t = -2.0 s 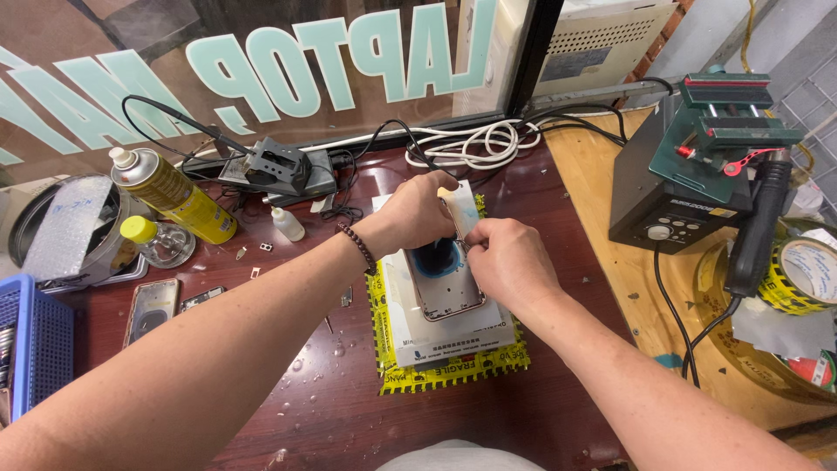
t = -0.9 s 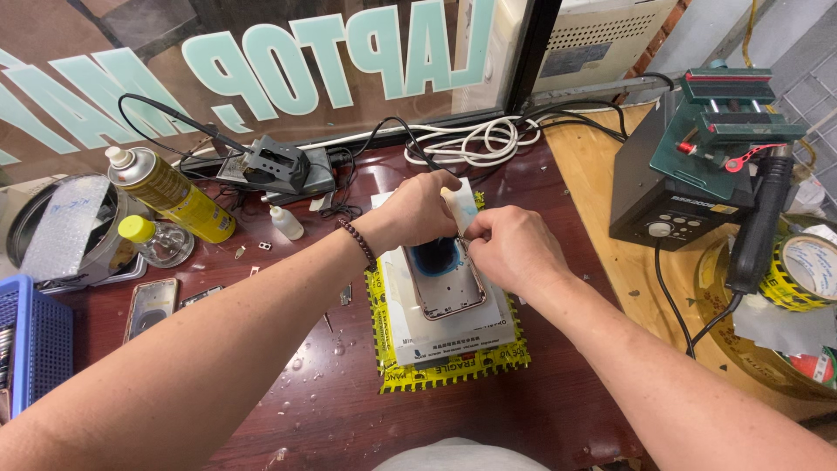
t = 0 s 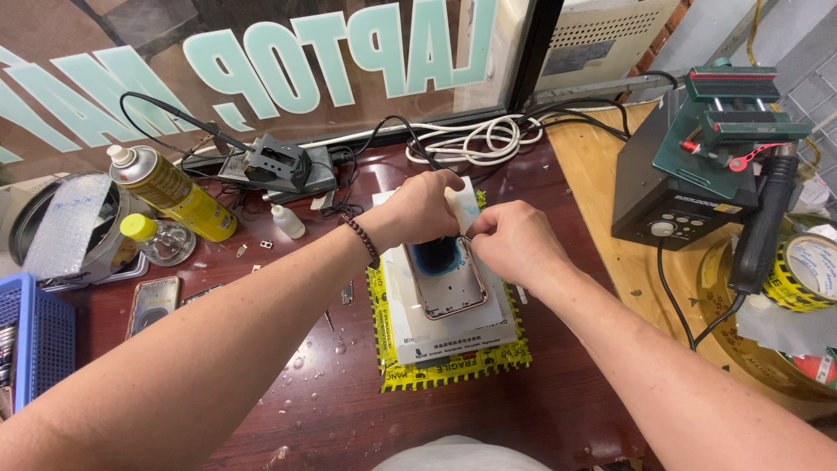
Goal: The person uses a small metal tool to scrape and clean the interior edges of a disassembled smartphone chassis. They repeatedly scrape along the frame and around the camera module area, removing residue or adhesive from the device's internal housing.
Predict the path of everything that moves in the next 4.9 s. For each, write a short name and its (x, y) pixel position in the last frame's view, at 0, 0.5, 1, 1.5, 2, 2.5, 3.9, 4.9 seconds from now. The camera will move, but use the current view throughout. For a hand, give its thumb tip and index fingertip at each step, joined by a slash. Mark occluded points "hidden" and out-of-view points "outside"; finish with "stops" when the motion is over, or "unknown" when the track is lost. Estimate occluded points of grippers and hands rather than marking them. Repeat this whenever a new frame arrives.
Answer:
metal tweezers: (469, 235) (469, 237) (469, 237) (470, 237) (470, 238) (469, 237) (497, 208) (501, 216)
left hand: (453, 229)/(456, 186) (451, 229)/(457, 187) (449, 225)/(456, 185) (446, 220)/(453, 179) (442, 210)/(449, 174) (440, 200)/(444, 162) (449, 210)/(449, 172) (448, 208)/(450, 171)
right hand: (478, 241)/(470, 234) (478, 242)/(470, 235) (479, 246)/(470, 239) (478, 245)/(470, 239) (478, 245)/(470, 239) (477, 245)/(470, 240) (499, 192)/(490, 206) (503, 201)/(497, 210)

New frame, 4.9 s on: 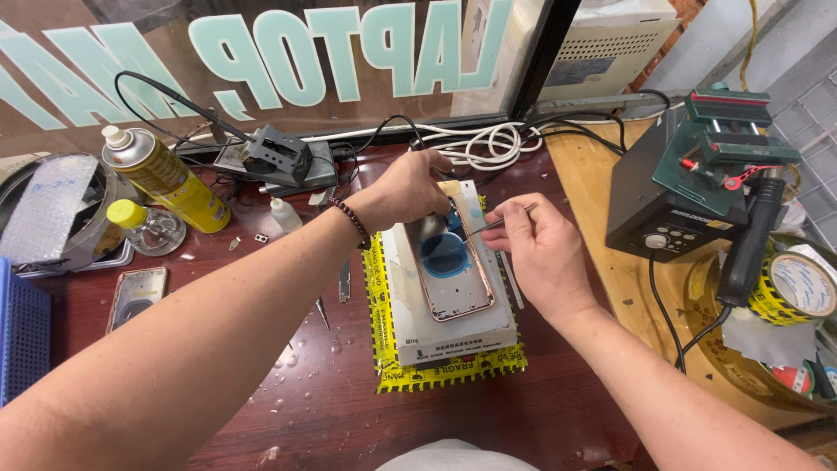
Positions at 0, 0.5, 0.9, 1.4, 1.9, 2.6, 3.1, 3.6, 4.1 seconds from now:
metal tweezers: (501, 221) (484, 225) (483, 224) (481, 224) (482, 223) (513, 183) (523, 174) (485, 198) (472, 207)
small blue plastic piece: (454, 221) (452, 220) (448, 215) (439, 197) (434, 191) (354, 197) (350, 207) (345, 219) (383, 218)
left hand: (446, 211)/(450, 174) (445, 206)/(450, 162) (436, 194)/(444, 149) (430, 181)/(426, 132) (419, 165)/(417, 119) (347, 174)/(352, 155) (319, 288)/(331, 290) (358, 229)/(370, 216) (426, 236)/(403, 211)
right hand: (505, 207)/(497, 216) (486, 211)/(482, 218) (484, 211)/(480, 220) (483, 209)/(480, 218) (485, 210)/(480, 217) (525, 167)/(513, 176) (535, 141)/(519, 161) (488, 199)/(481, 202) (478, 209)/(475, 206)

